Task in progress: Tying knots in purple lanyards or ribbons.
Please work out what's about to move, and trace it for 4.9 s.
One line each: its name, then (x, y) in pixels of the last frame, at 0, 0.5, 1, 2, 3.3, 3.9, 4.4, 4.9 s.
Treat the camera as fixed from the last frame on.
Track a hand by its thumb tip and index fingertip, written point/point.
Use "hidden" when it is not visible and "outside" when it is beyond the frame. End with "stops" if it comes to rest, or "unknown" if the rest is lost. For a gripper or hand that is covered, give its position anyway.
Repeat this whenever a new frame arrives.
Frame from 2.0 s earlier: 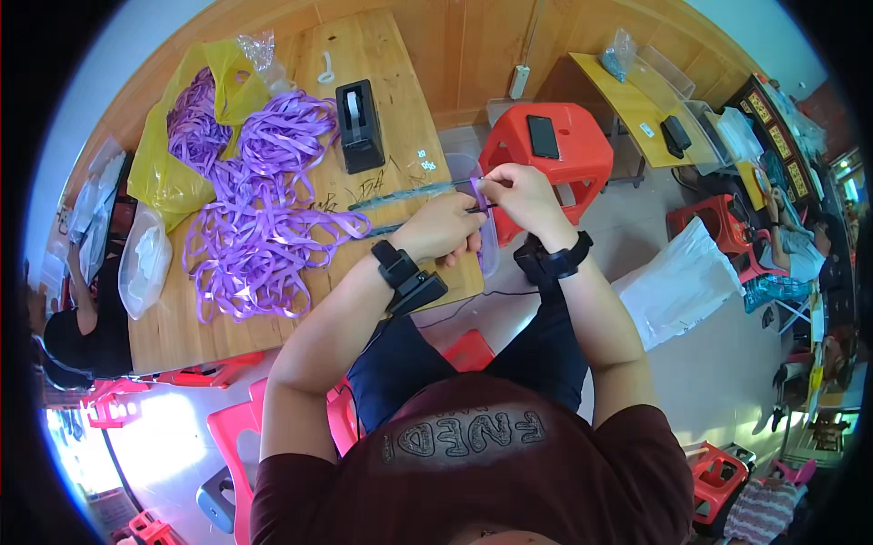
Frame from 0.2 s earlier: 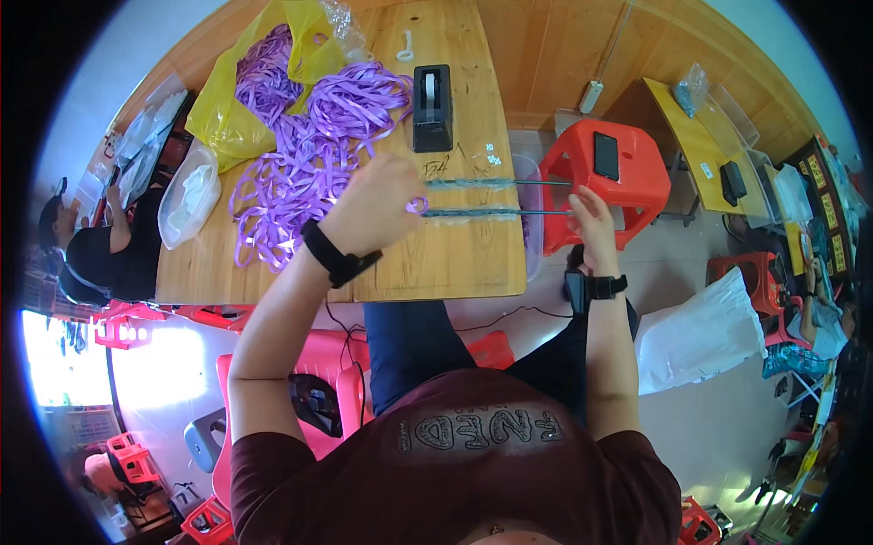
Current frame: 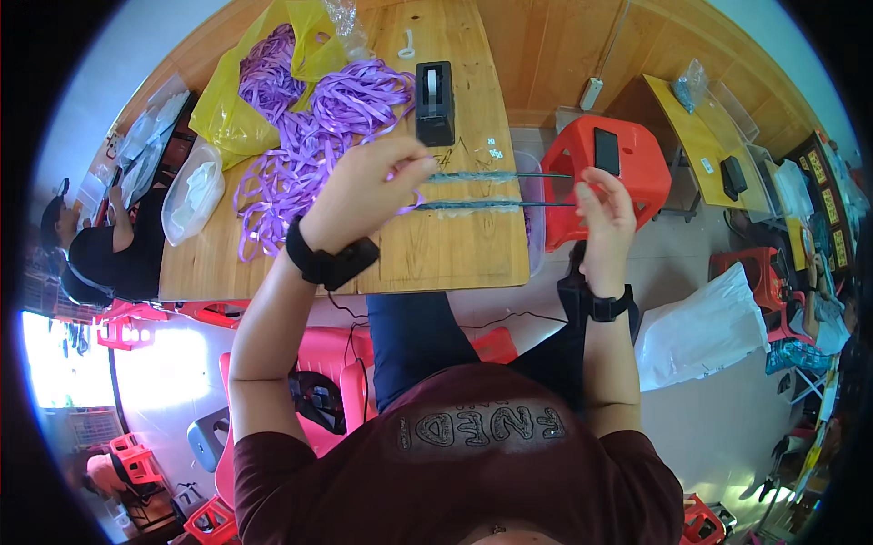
purple ribbon: (409, 203) (533, 252) (573, 246) (537, 186) (528, 256) (531, 264) (538, 276) (543, 282)
left hand: (431, 184)/(429, 173) (505, 270)/(504, 267) (520, 278)/(520, 276) (525, 195)/(542, 174) (522, 319)/(524, 311) (528, 329)/(520, 324) (542, 351)/(534, 354) (551, 367)/(543, 370)
right hand: (575, 194)/(584, 169) (569, 236)/(560, 227) (622, 241)/(623, 224) (534, 181)/(525, 173) (516, 340)/(510, 346) (531, 251)/(525, 246) (537, 234)/(530, 217) (538, 234)/(531, 242)

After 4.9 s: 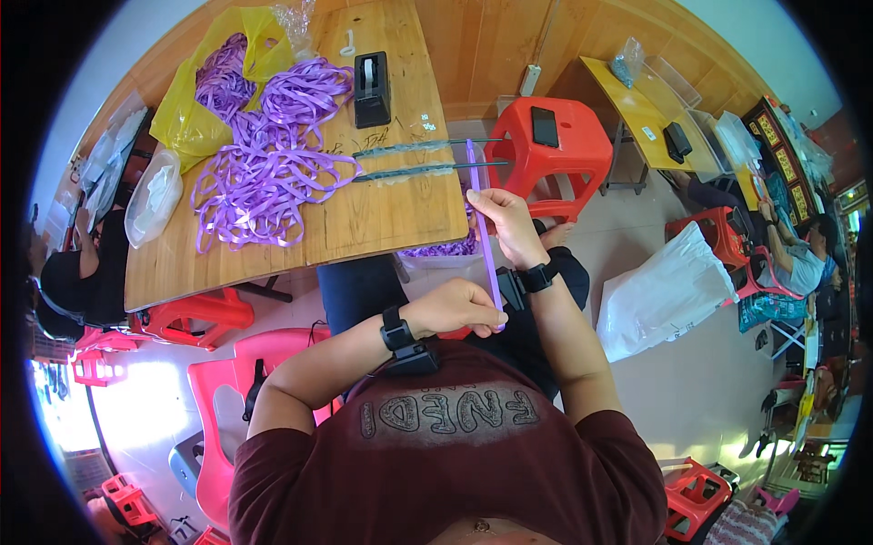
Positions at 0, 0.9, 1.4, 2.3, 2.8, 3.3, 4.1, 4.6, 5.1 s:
purple ribbon: (484, 237) (485, 233) (492, 228) (467, 133) (473, 162) (476, 164) (480, 192) (482, 142) (468, 138)
left hand: (504, 319)/(498, 326) (498, 326)/(500, 328) (510, 324)/(506, 321) (463, 128)/(460, 129) (463, 142)/(465, 140) (469, 147)/(463, 147) (468, 144)/(464, 146) (461, 131)/(455, 133) (454, 116)/(451, 121)
right hand: (474, 193)/(469, 203) (479, 184)/(470, 196) (494, 194)/(489, 197) (461, 112)/(457, 110) (462, 173)/(462, 183) (472, 186)/(472, 191) (491, 253)/(491, 253) (496, 151)/(486, 127) (467, 125)/(464, 113)

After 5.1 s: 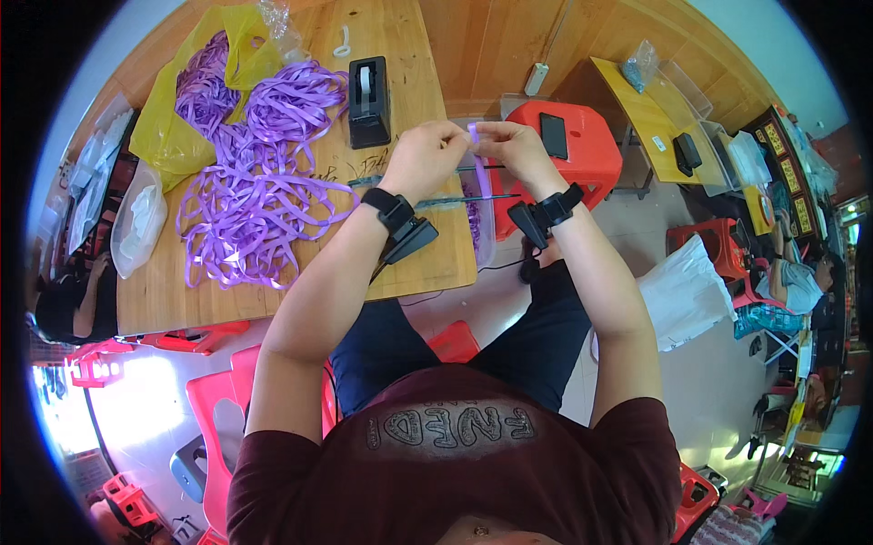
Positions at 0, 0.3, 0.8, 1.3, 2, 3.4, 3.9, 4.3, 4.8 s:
purple ribbon: (479, 161) (479, 174) (484, 182) (480, 183) hidden (486, 184) (487, 191) (490, 198) (483, 186)
left hand: (465, 138)/(460, 142) (473, 170)/(472, 162) (474, 171)/(472, 164) (475, 183)/(465, 201) (490, 206)/(488, 223) (488, 210)/(488, 214) stops
right hand: (477, 144)/(474, 129) (482, 154)/(473, 152) (475, 192)/(464, 183) (474, 206)/(474, 210) (392, 101)/(392, 107) (492, 174)/(500, 174) (491, 180)/(499, 175) (489, 186)/(481, 185) (507, 160)/(499, 178)

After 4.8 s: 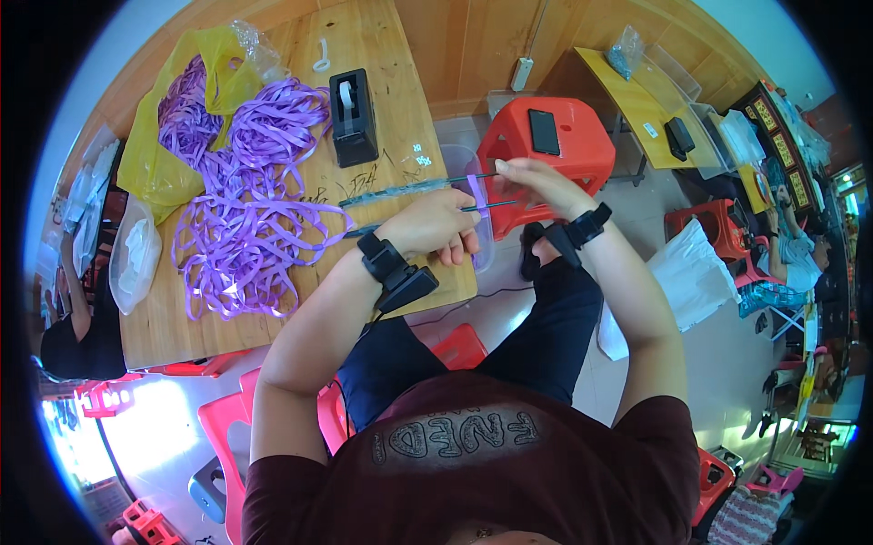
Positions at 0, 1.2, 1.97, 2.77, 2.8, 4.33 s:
left hand: (478, 217)/(478, 224) (473, 219)/(480, 222) (477, 217)/(480, 222) (478, 218)/(483, 218) (478, 218)/(484, 216) (361, 185)/(363, 180)
right hand: (500, 165)/(493, 183) (494, 164)/(464, 185) (487, 187)/(488, 192) (490, 180)/(475, 185) (494, 180)/(480, 183) (437, 267)/(433, 257)

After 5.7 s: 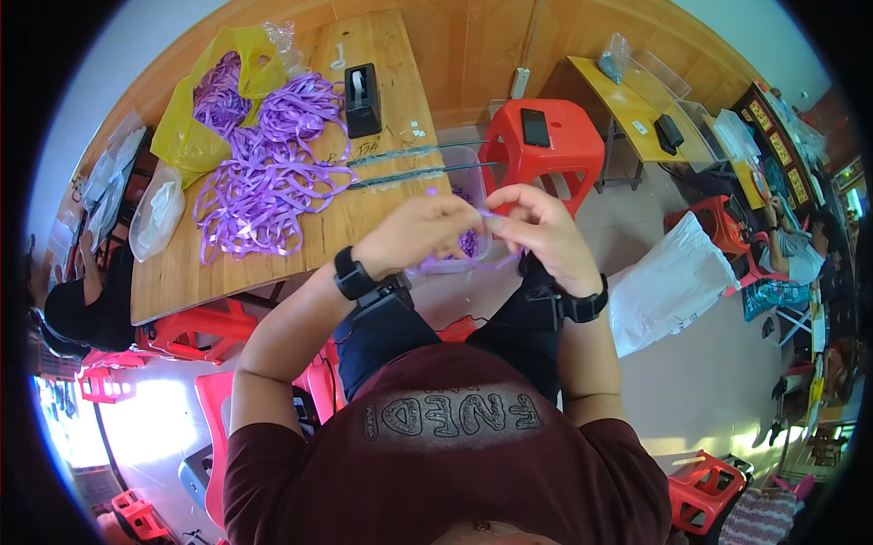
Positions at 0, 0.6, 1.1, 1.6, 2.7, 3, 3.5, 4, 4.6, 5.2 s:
purple ribbon: (488, 221) (500, 195) (512, 208) (496, 157) (459, 212) (458, 200) (463, 226) (464, 229) (470, 233) (477, 229)
left hand: (476, 222)/(476, 228) (429, 174)/(437, 197) (484, 256)/(485, 250) (484, 255)/(491, 237) (451, 163)/(458, 145) (484, 264)/(494, 253) (478, 288)/(480, 286) (480, 300)/(469, 306) (491, 324)/(478, 322) (502, 324)/(499, 329)
right hand: (493, 224)/(489, 218) (542, 210)/(536, 202) (543, 179)/(539, 167) (502, 146)/(495, 138) (469, 269)/(469, 274) (476, 287)/(475, 292) (476, 310)/(472, 316) (482, 264)/(477, 268) (464, 196)/(458, 195) (480, 189)/(468, 202)

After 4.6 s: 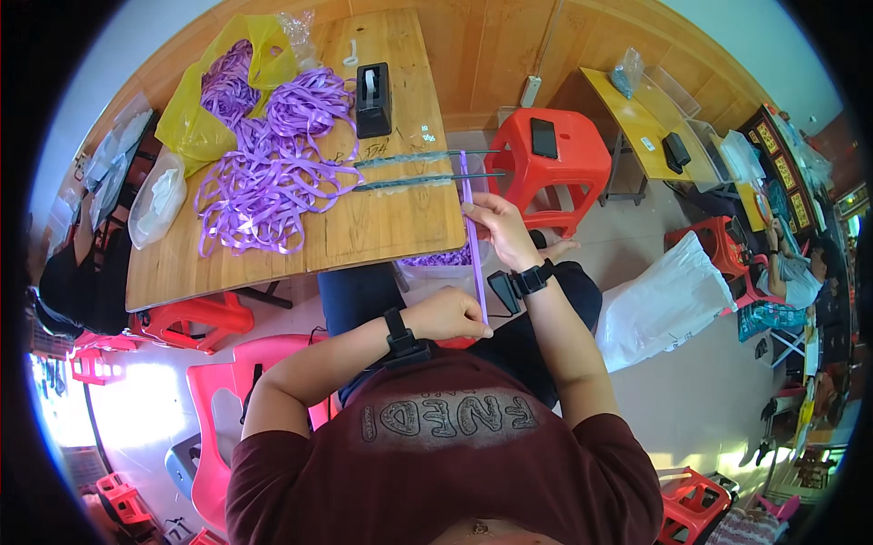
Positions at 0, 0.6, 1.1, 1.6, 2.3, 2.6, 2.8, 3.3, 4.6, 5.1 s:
purple ribbon: (475, 243) (482, 240) (485, 239) (485, 237) (480, 241) (480, 244) (480, 241) (483, 242) (471, 176) (468, 176)
left hand: (490, 336)/(477, 333) (502, 337)/(498, 341) (500, 334)/(501, 342) (504, 339)/(502, 340) (496, 338)/(486, 345) (500, 336)/(491, 341) (498, 335)/(489, 340) (500, 342)/(501, 335) (462, 158)/(461, 159) (460, 157)/(457, 158)
right hand: (470, 205)/(464, 203) (488, 200)/(475, 212) (475, 192)/(471, 195) (497, 227)/(489, 213) (485, 268)/(482, 275) (474, 214)/(466, 212) (471, 190)/(464, 187) (473, 185)/(469, 192) (465, 178)/(467, 187) (459, 199)/(457, 196)

